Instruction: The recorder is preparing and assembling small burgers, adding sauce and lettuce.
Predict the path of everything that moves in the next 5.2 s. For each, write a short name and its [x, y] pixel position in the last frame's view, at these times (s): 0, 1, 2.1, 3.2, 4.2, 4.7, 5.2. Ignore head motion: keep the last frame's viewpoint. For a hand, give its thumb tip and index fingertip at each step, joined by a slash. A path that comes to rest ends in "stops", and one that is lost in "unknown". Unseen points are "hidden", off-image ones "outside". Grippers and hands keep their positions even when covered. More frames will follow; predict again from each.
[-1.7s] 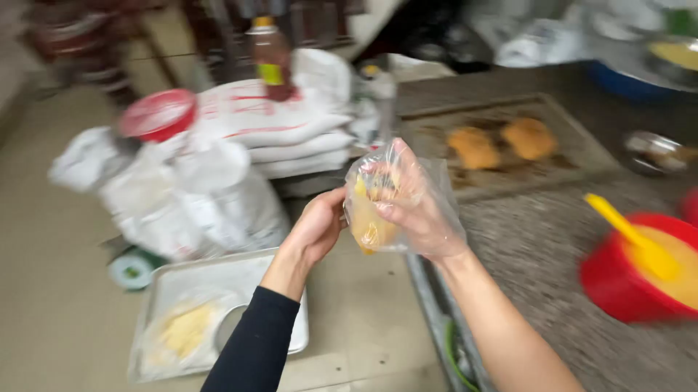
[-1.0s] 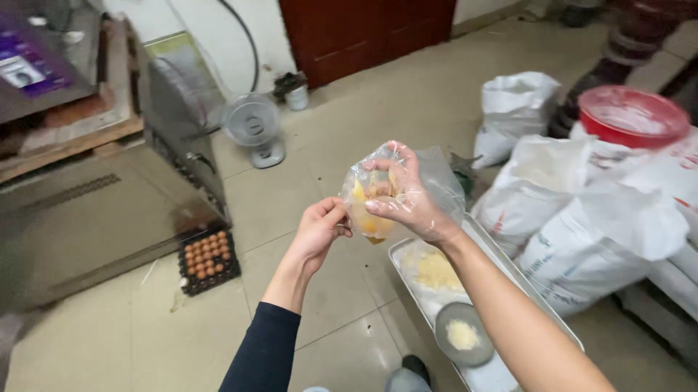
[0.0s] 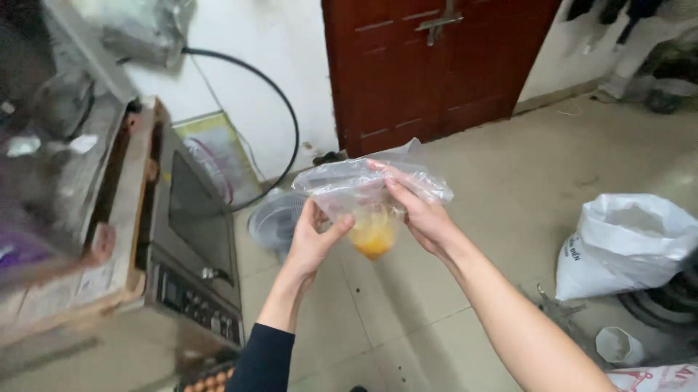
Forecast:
clear piping bag of yellow sauce: [372, 218] [586, 18] outside outside outside outside outside
left hand: [348, 214]/[332, 187] outside outside outside outside outside outside
right hand: [389, 180]/[370, 166] [633, 4]/[619, 9] outside outside outside outside outside

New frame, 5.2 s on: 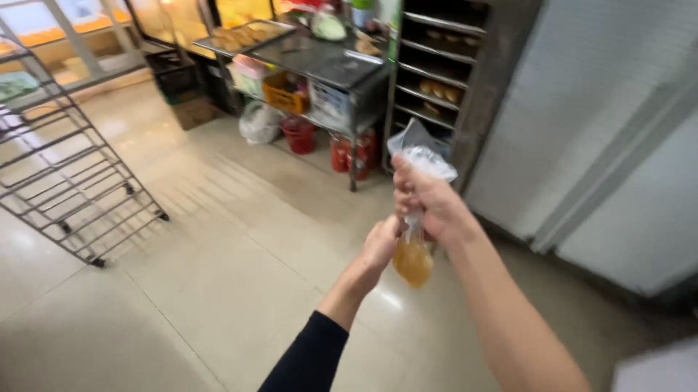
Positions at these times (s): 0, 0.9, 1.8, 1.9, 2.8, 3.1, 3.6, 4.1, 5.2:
clear piping bag of yellow sauce: [412, 242] [299, 52] [259, 8] outside outside outside outside [234, 0] outside
sesame burger bun: hidden [259, 33] [259, 33] [259, 33] [259, 33] [259, 33] [259, 33] [259, 33] [259, 11]
left hand: [401, 218]/[421, 231] [310, 49]/[310, 57] [264, 4]/outside [269, 6]/[271, 1] outside outside outside outside outside
right hand: [399, 157]/[406, 177] outside/[291, 14] outside outside outside outside [261, 3]/[261, 6] [255, 4]/[256, 7] [256, 10]/[265, 12]

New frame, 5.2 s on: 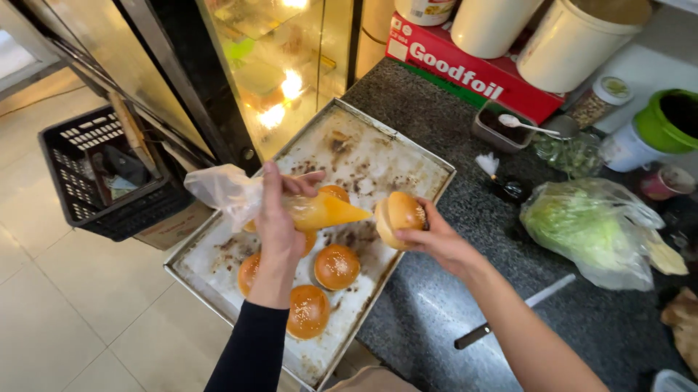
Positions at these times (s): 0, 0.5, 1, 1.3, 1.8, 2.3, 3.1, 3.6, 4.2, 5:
clear piping bag of yellow sauce: [303, 210] [350, 227] [364, 236] [340, 229] [332, 222] [294, 225] [236, 223] [239, 240] [304, 239] [295, 247]
sesame burger bun: [400, 219] [428, 233] [436, 235] [435, 237] [430, 239] [402, 225] [370, 219] stops
sesame burger bun: [337, 267] [337, 267] [337, 267] [337, 267] [337, 267] [337, 267] [329, 264] [350, 253] [390, 249] [393, 249]
left hand: [265, 167]/[291, 192] [370, 186]/[384, 212] [387, 200]/[393, 221] [357, 194]/[374, 223] [329, 185]/[347, 206] [269, 179]/[289, 203] [187, 189]/[215, 208] [191, 199]/[222, 221] [313, 204]/[340, 231] [302, 205]/[325, 239]
right hand: [399, 233]/[410, 199] [438, 254]/[433, 201] [447, 262]/[439, 201] [450, 265]/[441, 204] [447, 267]/[435, 206] [412, 244]/[416, 197] [319, 280]/[342, 237] [342, 269]/[361, 227] [404, 265]/[400, 216] [411, 271]/[406, 211]

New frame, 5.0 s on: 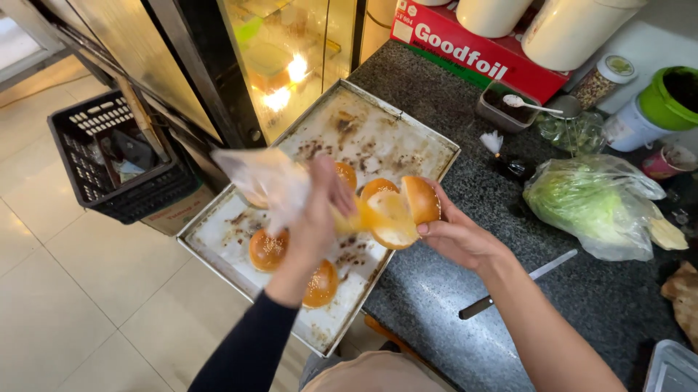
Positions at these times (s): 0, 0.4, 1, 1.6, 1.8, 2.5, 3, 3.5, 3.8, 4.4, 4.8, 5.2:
clear piping bag of yellow sauce: [311, 205] [315, 212] [285, 218] [213, 231] [210, 220] [197, 219] [233, 226] [248, 228] [234, 210] [236, 220] [230, 234] [193, 237]
sesame burger bun: [404, 211] [403, 211] [387, 217] [343, 231] [326, 233] stops
sesame burger bun: [320, 283] [320, 283] [320, 283] [320, 283] [320, 283] [319, 247] [330, 242] [340, 240] [333, 242] [331, 240] [327, 252] [305, 284]
left hand: [319, 162]/[339, 198] [314, 167]/[335, 195] [250, 176]/[274, 193] [145, 194]/[175, 210] [155, 184]/[180, 199] [144, 174]/[174, 194] [235, 185]/[265, 210] [264, 195]/[290, 215] [235, 178]/[264, 208] [221, 181]/[245, 209] [203, 184]/[235, 200] [138, 195]/[179, 202]
right hand: [421, 232]/[414, 179] [419, 231]/[409, 180] [396, 227]/[394, 190] [335, 247]/[367, 211] [315, 256]/[332, 237] [308, 265]/[333, 222] [333, 263]/[352, 212] [349, 264]/[360, 207] [347, 265]/[356, 206] [349, 264]/[357, 205] [342, 272]/[353, 219] [303, 308]/[329, 257]

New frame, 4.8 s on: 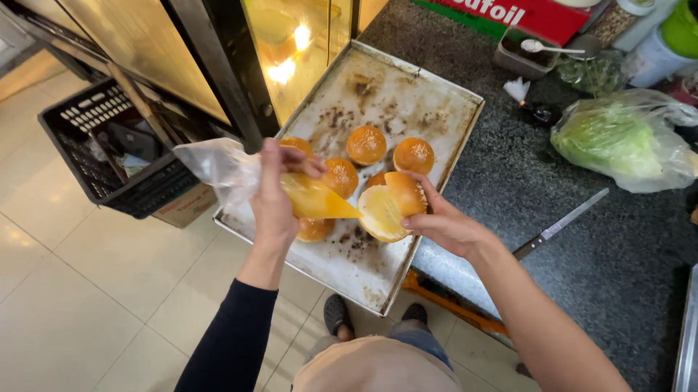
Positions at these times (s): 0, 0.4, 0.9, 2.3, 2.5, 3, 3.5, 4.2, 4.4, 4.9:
clear piping bag of yellow sauce: [298, 195] [255, 204] [201, 216] [258, 164] [277, 189] [262, 177] [273, 199] [199, 195] [200, 194] [197, 188]
sesame burger bun: [393, 205] [367, 243] stops
sesame burger bun: [314, 228] [314, 228] [305, 220] [365, 188] [370, 186] [367, 190] [366, 190] [304, 226] stops
left hand: [267, 144]/[296, 161] [196, 165]/[235, 170] [121, 192]/[165, 188] [259, 127]/[292, 150] [279, 149]/[311, 177] [237, 134]/[271, 162] [246, 150]/[273, 173] [126, 166]/[162, 170] [128, 166]/[163, 170] [123, 160]/[162, 164]
right hand: [405, 224]/[402, 175] [360, 269]/[375, 218] [297, 245]/[306, 190] [378, 202]/[377, 157] [381, 199]/[385, 155] [383, 201]/[388, 159] [380, 198]/[384, 159] [295, 245]/[324, 204] [317, 191]/[345, 160] [324, 190]/[352, 144]

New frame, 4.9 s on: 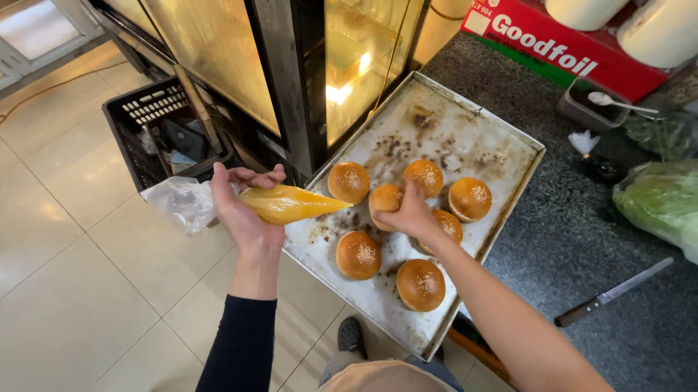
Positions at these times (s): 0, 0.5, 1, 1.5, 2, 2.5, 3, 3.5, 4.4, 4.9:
clear piping bag of yellow sauce: [273, 204] [311, 184] [349, 192] [336, 193] [336, 213] [335, 205] [312, 201] [299, 187] [300, 174] [340, 172]
sesame burger bun: [387, 205] [420, 211] [421, 219] [425, 225] [432, 224] [433, 225] [422, 214] [386, 211] stops
sesame burger bun: [424, 176] [424, 176] [424, 176] [424, 176] [424, 176] [424, 176] [424, 176] [424, 176] [419, 166] [438, 201]
left hand: [212, 169]/[245, 177] [261, 138]/[295, 153] [334, 145]/[359, 171] [351, 160]/[371, 184] [345, 173]/[368, 201] [316, 164]/[339, 190] [270, 154]/[299, 162] [247, 147]/[277, 155] [240, 140]/[272, 144] [303, 122]/[338, 132]
right hand: [376, 215]/[409, 174] [422, 215]/[427, 184] [426, 232]/[421, 188] [440, 238]/[434, 185] [446, 239]/[441, 184] [448, 239]/[441, 186] [423, 221]/[433, 183] [374, 224]/[402, 191] [408, 174]/[435, 147] [440, 214]/[439, 176]

